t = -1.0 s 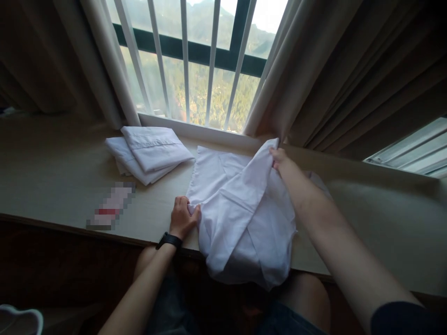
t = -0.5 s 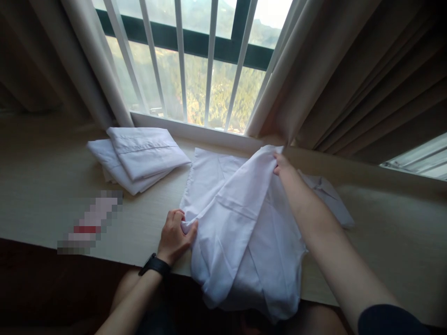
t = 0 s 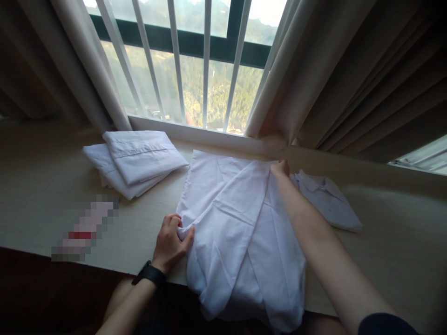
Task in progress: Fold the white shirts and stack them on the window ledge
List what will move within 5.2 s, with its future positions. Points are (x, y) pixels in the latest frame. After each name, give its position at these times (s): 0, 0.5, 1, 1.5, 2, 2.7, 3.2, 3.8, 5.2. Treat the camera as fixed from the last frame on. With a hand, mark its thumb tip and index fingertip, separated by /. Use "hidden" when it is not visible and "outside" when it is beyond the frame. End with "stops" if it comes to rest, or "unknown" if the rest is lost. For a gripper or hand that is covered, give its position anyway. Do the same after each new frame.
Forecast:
white shirt: (243, 233) (237, 230) (238, 232) (242, 237) (247, 244) (244, 248) (243, 251) (239, 241) (240, 244)
left hand: (191, 228)/(183, 229) (188, 227)/(182, 228) (190, 228)/(183, 228) (193, 230)/(189, 232) (192, 234)/(183, 224) (189, 257)/(180, 235) (198, 270)/(196, 254) (196, 270)/(195, 248) (196, 310)/(192, 304)
right hand: (270, 164)/(270, 159) (229, 163)/(232, 161) (251, 212)/(246, 202) (241, 245)/(245, 233) (192, 327)/(205, 310) (219, 323)/(220, 311) (236, 297)/(241, 278) (250, 236)/(247, 228) (241, 243)/(241, 227)

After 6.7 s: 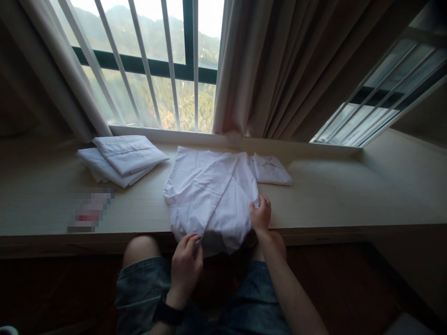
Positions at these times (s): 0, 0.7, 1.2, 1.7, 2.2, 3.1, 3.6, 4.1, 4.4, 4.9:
white shirt: (212, 197) (208, 201) (202, 205) (193, 203) (196, 201) (212, 205) (223, 200) (229, 194) (236, 193) (227, 193)
small folded white collared shirt: (271, 170) (271, 170) (271, 170) (271, 170) (271, 170) (271, 170) (271, 170) (283, 169) (314, 176) (314, 176)
left hand: (200, 246)/(203, 238) (236, 239)/(240, 228) (223, 257)/(230, 243) (205, 247)/(206, 243) (197, 241)/(198, 239) (182, 229)/(174, 214) (190, 200)/(190, 192) (197, 185)/(200, 177) (215, 181)/(211, 171) (166, 202)/(173, 202)
right hand: (253, 202)/(258, 195) (248, 207)/(248, 209) (249, 177)/(247, 177) (214, 176)/(213, 174) (213, 190)/(212, 182) (228, 209)/(224, 199) (235, 198)/(233, 189) (273, 178)/(270, 173) (279, 186)/(276, 182) (261, 205)/(259, 195)

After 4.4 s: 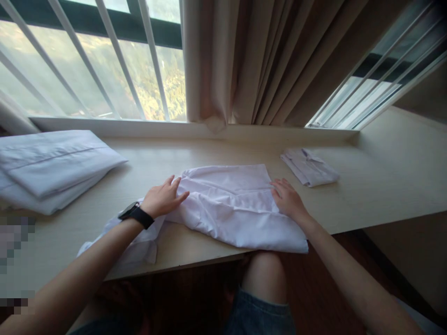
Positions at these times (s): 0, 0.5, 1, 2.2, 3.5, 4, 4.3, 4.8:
white shirt: (217, 207) (203, 212) (195, 216) hidden (182, 220) (176, 225) (175, 225) (177, 221)
left hand: (186, 194)/(181, 178) (100, 246)/(118, 238) (143, 252)/(143, 228) unknown
right hand: (272, 191)/(268, 184) (251, 217)/(248, 203) (241, 218)/(238, 204) (236, 222)/(233, 208) (169, 229)/(176, 226) (196, 222)/(198, 216) (254, 207)/(253, 199) (287, 216)/(291, 208)

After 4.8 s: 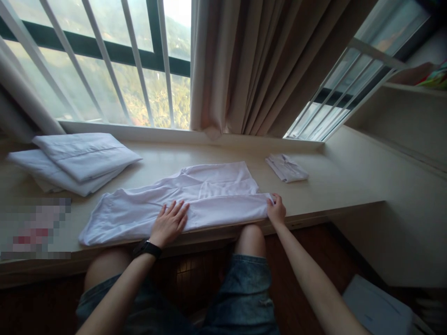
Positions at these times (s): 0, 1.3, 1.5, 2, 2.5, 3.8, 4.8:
left hand: (186, 218)/(189, 205) (132, 197)/(129, 194) (145, 191)/(142, 190) (138, 188)/(139, 191) (134, 186)/(134, 186) (197, 204)/(198, 196) (194, 203)/(192, 205)
right hand: (268, 200)/(271, 195) (240, 201)/(239, 192) (241, 202)/(241, 192) (183, 172)/(185, 169) (173, 172)/(173, 167) unknown

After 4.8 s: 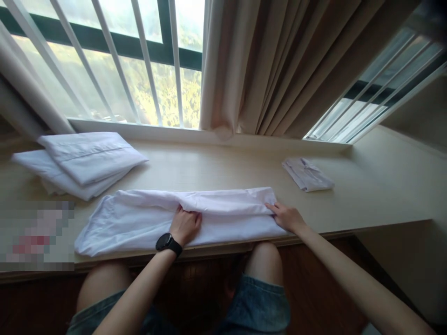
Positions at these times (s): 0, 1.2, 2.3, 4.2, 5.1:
white shirt: (189, 219) (190, 219) (197, 217) (186, 217) (171, 221)
left hand: (201, 214)/(199, 215) (157, 197)/(162, 194) (151, 199)/(156, 194) (194, 222)/(194, 207) (192, 225)/(195, 211)
right hand: (276, 213)/(266, 205) (256, 200)/(247, 193) (184, 217)/(178, 208) (271, 206)/(274, 208) (220, 195)/(225, 190)

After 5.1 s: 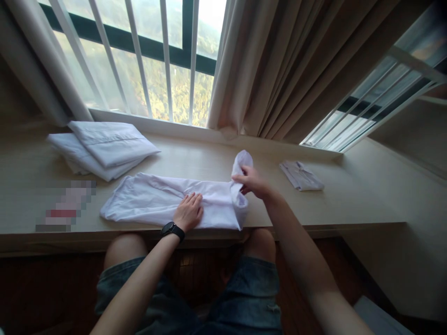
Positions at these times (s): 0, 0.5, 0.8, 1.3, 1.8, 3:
white shirt: (185, 200) (175, 201) (177, 202) (176, 204) (176, 204) (178, 208)
right hand: (230, 179)/(233, 177) (193, 227)/(192, 201) (204, 230)/(196, 205) (194, 218)/(190, 201) (194, 229)/(188, 210) (192, 206)/(193, 195)

